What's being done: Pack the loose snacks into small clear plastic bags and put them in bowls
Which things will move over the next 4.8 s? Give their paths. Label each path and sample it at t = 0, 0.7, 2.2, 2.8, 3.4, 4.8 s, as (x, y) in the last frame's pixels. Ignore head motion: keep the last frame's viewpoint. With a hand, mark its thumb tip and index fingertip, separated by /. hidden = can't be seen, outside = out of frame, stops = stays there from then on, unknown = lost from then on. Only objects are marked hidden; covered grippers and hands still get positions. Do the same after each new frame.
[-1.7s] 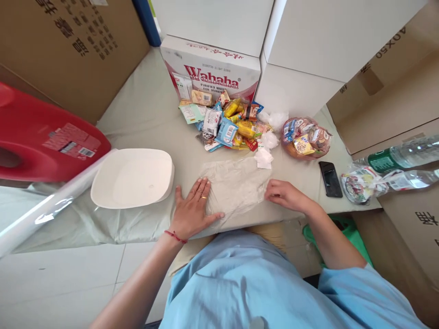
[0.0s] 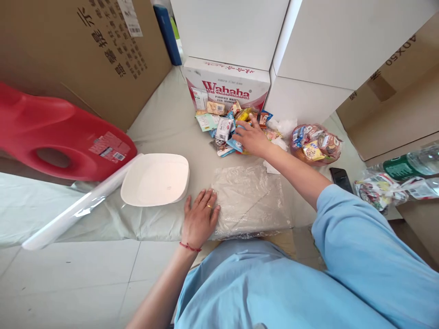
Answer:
clear plastic wrap piece: (248, 199) (246, 199) (231, 189) (245, 197) (261, 191) (316, 141)
light blue snack packet: (235, 143) (251, 197) (245, 195) (245, 197) (252, 193) (316, 141)
left hand: (218, 207)/(219, 194) (205, 237)/(224, 220) (242, 206)/(252, 198) (225, 194)/(221, 191) (252, 204)/(257, 199) (221, 209)/(227, 205)
right hand: (240, 139)/(231, 139) (271, 240)/(264, 207) (252, 196)/(247, 195) (253, 208)/(240, 206) (276, 186)/(267, 181) (321, 133)/(315, 132)

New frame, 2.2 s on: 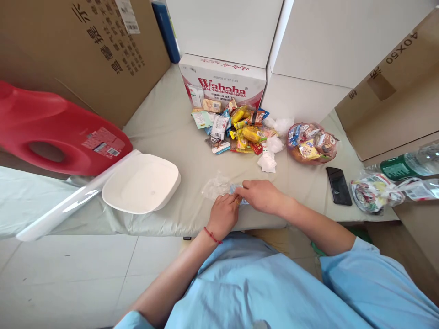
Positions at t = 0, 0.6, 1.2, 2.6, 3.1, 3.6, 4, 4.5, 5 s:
clear plastic wrap piece: (223, 187) (237, 195) (253, 190) (310, 140) (307, 142) stops
light blue snack packet: (237, 193) (237, 195) (244, 191) (310, 140) (307, 142) stops
clear plastic wrap piece: (267, 161) (267, 161) (267, 161) (267, 161) (268, 160) (244, 185) (242, 192) (249, 196) (243, 190)
left hand: (235, 204)/(245, 196) (218, 192)/(214, 189) (244, 203)/(250, 198) (213, 207)/(219, 203) (214, 208)/(220, 204) (233, 196)/(233, 199) (237, 197)/(237, 203) (232, 205)/(227, 189) (232, 189)/(234, 195)
right hand: (244, 195)/(239, 194) (245, 206)/(232, 204) (268, 184)/(261, 179) (315, 132)/(310, 131) (278, 153)/(277, 151) (246, 191)/(250, 192) (245, 192)/(249, 195) (264, 183)/(266, 186) (261, 186)/(262, 190)

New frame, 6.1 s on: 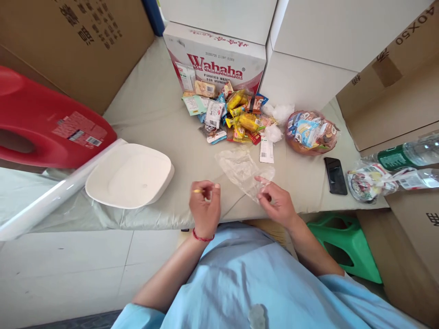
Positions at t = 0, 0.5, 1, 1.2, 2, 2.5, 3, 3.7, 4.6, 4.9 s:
clear plastic wrap piece: (244, 171) (239, 172) (226, 188) (227, 182) (238, 186) (244, 194) (241, 188) (250, 188) (248, 192) (248, 195)
white snack packet: (214, 113) (214, 113) (214, 113) (214, 113) (214, 113) (214, 113) (214, 113) (214, 113) (243, 159) (240, 178)
left hand: (219, 183)/(212, 182) (234, 180)/(236, 184) (201, 183)/(202, 185) (210, 185)/(211, 187) (221, 169)/(218, 173) (214, 170)/(219, 177) (203, 173)/(195, 171) (225, 178)/(224, 165) (229, 182)/(222, 165) (222, 181)/(217, 166)
right hand: (259, 196)/(259, 201) (254, 197)/(252, 191) (260, 171)/(260, 174) (237, 183)/(239, 171) (259, 178)/(258, 180) (249, 174)/(253, 161) (257, 153)/(258, 155) (274, 152)/(276, 157) (240, 164)/(235, 142) (240, 189)/(236, 169)

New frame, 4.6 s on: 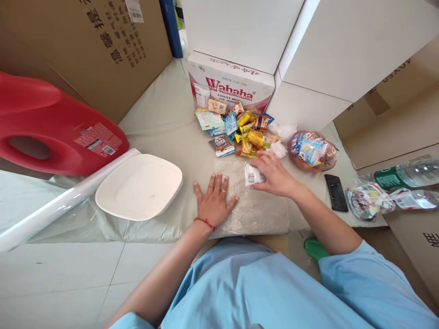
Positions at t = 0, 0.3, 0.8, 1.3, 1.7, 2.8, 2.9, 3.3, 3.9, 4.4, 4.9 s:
clear plastic wrap piece: (254, 207) (260, 210) (254, 199) (254, 187) (251, 182) (252, 193) (252, 193) (262, 185) (256, 184) (250, 186) hidden
white snack packet: (254, 175) (249, 192) (252, 192) (252, 192) (255, 193) (246, 194) (247, 194) (249, 192) (248, 187) (245, 186) hidden
left hand: (238, 196)/(231, 178) (231, 194)/(226, 179) (227, 232)/(227, 224) (224, 180)/(222, 179) (240, 197)/(249, 188) (214, 191)/(225, 191) unknown
right hand: (251, 179)/(248, 158) (248, 203)/(245, 183) (279, 229)/(273, 228) (275, 180)/(271, 178) (248, 171)/(243, 161) (255, 201)/(249, 199) (253, 201)/(249, 199) (259, 204)/(246, 203) (258, 178)/(257, 180) (236, 201)/(241, 183) unknown

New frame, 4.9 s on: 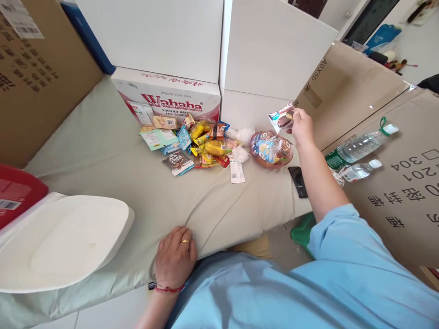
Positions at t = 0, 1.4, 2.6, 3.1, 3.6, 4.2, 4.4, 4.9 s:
clear plastic wrap piece: (239, 154) (235, 182) (208, 214) (224, 207) (207, 204) (239, 212) (233, 206) (213, 219)
left hand: (189, 236)/(194, 232) (203, 229)/(205, 222) (186, 214)/(184, 221) (216, 215)/(218, 208) (174, 221)/(167, 225) (215, 204)/(211, 210) (202, 200)/(197, 208) (182, 203)/(170, 197)

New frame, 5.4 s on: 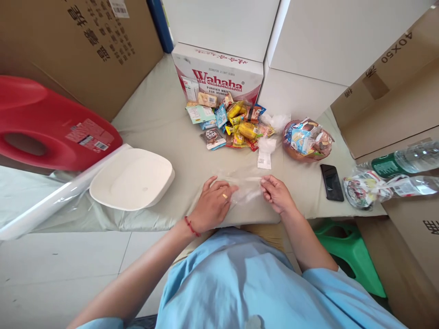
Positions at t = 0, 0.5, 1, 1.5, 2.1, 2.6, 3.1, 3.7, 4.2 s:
clear plastic wrap piece: (241, 190) (236, 191) (243, 189) (232, 191) (237, 191) (234, 195) (234, 195) (233, 189) (231, 182)
yellow snack packet: (247, 131) (247, 131) (247, 131) (247, 131) (242, 140) (237, 181) (233, 187) (237, 185) (237, 185)
left hand: (229, 205)/(240, 194) (205, 204)/(213, 201) (221, 200)/(222, 182) (210, 202)/(213, 186) (212, 205)/(214, 186) (212, 205)/(213, 186) (212, 204)/(212, 185) (196, 210)/(213, 201) (201, 193)/(205, 197)
right hand: (259, 181)/(262, 183) (259, 180)/(261, 179) (272, 181)/(273, 177) (259, 189)/(254, 191) (252, 147)/(248, 147) (247, 188)/(239, 178) (239, 190)/(235, 193) (265, 216)/(261, 216) (258, 171)/(261, 176)

